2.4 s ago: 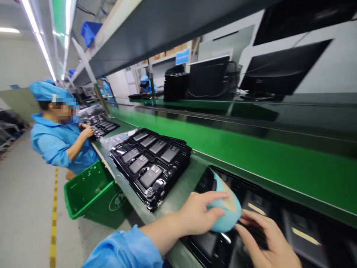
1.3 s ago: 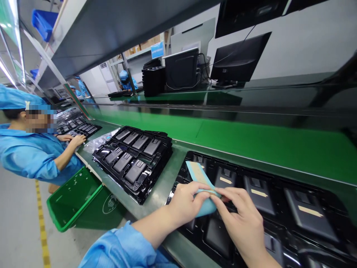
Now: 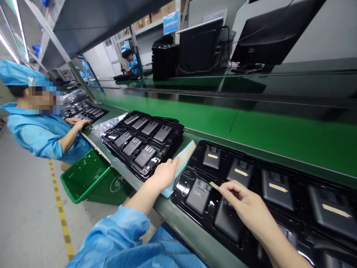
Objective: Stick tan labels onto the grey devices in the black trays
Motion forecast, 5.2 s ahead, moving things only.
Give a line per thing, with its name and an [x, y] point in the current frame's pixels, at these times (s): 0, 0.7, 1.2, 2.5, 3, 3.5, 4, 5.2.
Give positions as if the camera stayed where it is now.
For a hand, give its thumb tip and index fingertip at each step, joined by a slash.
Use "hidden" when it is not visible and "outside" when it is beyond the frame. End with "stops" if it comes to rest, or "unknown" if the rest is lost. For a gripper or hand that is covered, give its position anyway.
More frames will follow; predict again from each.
light blue label backing strip: [180, 167] [171, 173] stops
tan label: [215, 186] [206, 196] [198, 191] [200, 195] stops
left hand: [169, 169]/[177, 157] [183, 185]/[191, 179] [193, 187]/[191, 196] [199, 211]/[198, 205] [198, 211]/[199, 207] [197, 210]/[199, 205] [197, 209]/[199, 207] [195, 206]/[197, 204]
right hand: [219, 186]/[223, 197] [212, 196]/[214, 206] [210, 193]/[209, 190] [201, 194]/[209, 208] stops

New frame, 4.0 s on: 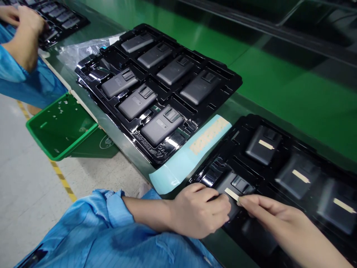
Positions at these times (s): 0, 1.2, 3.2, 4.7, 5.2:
left hand: [229, 215]/[225, 206] [228, 213]/[226, 204] [224, 210]/[224, 204] [229, 210]/[223, 202] [228, 210]/[220, 200]

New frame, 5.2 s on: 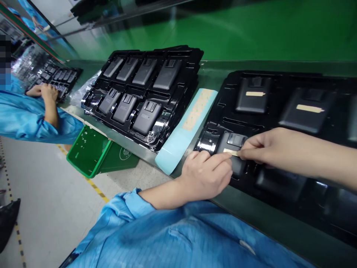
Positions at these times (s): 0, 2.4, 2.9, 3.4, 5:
light blue label backing strip: [187, 130] [187, 130] [187, 130] [187, 130] [195, 124]
tan label: [231, 152] [239, 152] [242, 152] [243, 152] [237, 155]
left hand: [231, 169]/[226, 165] [244, 175]/[240, 156] [249, 174]/[239, 156] [248, 180]/[238, 154] [186, 135]/[184, 116]
right hand: [240, 153]/[255, 163] [304, 159]/[285, 162] unknown

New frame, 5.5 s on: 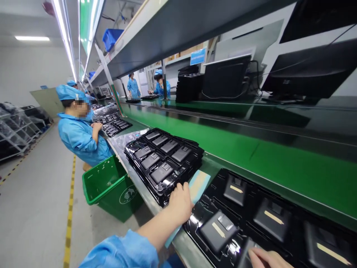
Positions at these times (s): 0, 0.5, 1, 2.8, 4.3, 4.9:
light blue label backing strip: [192, 194] [201, 183] [213, 181] [198, 189] [188, 192] [188, 192]
left hand: [188, 205]/[185, 185] [200, 200]/[190, 173] [208, 211]/[199, 178] [190, 189]/[197, 177] outside outside

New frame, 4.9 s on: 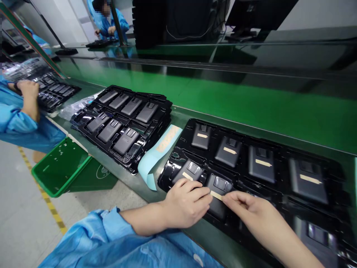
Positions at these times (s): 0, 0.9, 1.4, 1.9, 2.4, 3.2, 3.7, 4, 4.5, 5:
left hand: [208, 204]/[211, 197] [209, 204]/[211, 198] [209, 205]/[211, 198] [209, 204]/[214, 195] [209, 203]/[212, 194] [208, 202]/[212, 194] [209, 201]/[213, 194] [209, 202]/[212, 194] [211, 204]/[220, 195] [210, 203]/[223, 196]
right hand: [223, 196]/[225, 211] [222, 197]/[224, 210] [222, 197]/[227, 210] [224, 198]/[231, 212] [225, 201]/[233, 212] [223, 199]/[235, 212] [223, 197]/[234, 208] [223, 198]/[229, 207] [295, 210]/[286, 215] [306, 219]/[292, 220]

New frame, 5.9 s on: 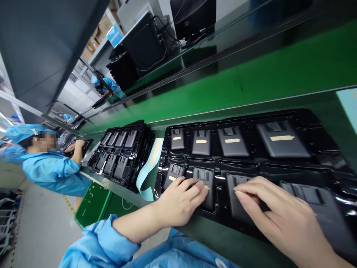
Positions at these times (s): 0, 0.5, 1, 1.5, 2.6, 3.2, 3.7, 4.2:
light blue label backing strip: [149, 167] [149, 167] [150, 164] [159, 159] [200, 195] [203, 205] [201, 208] [150, 158]
tan label: hidden hidden hidden hidden hidden [209, 191] [205, 196] [246, 199]
left hand: [199, 200]/[207, 189] [199, 198]/[205, 188] [148, 171]/[147, 162] [145, 174]/[151, 177] [190, 190]/[195, 177] [198, 193]/[205, 190] [200, 200]/[205, 192] [143, 158]/[144, 144]

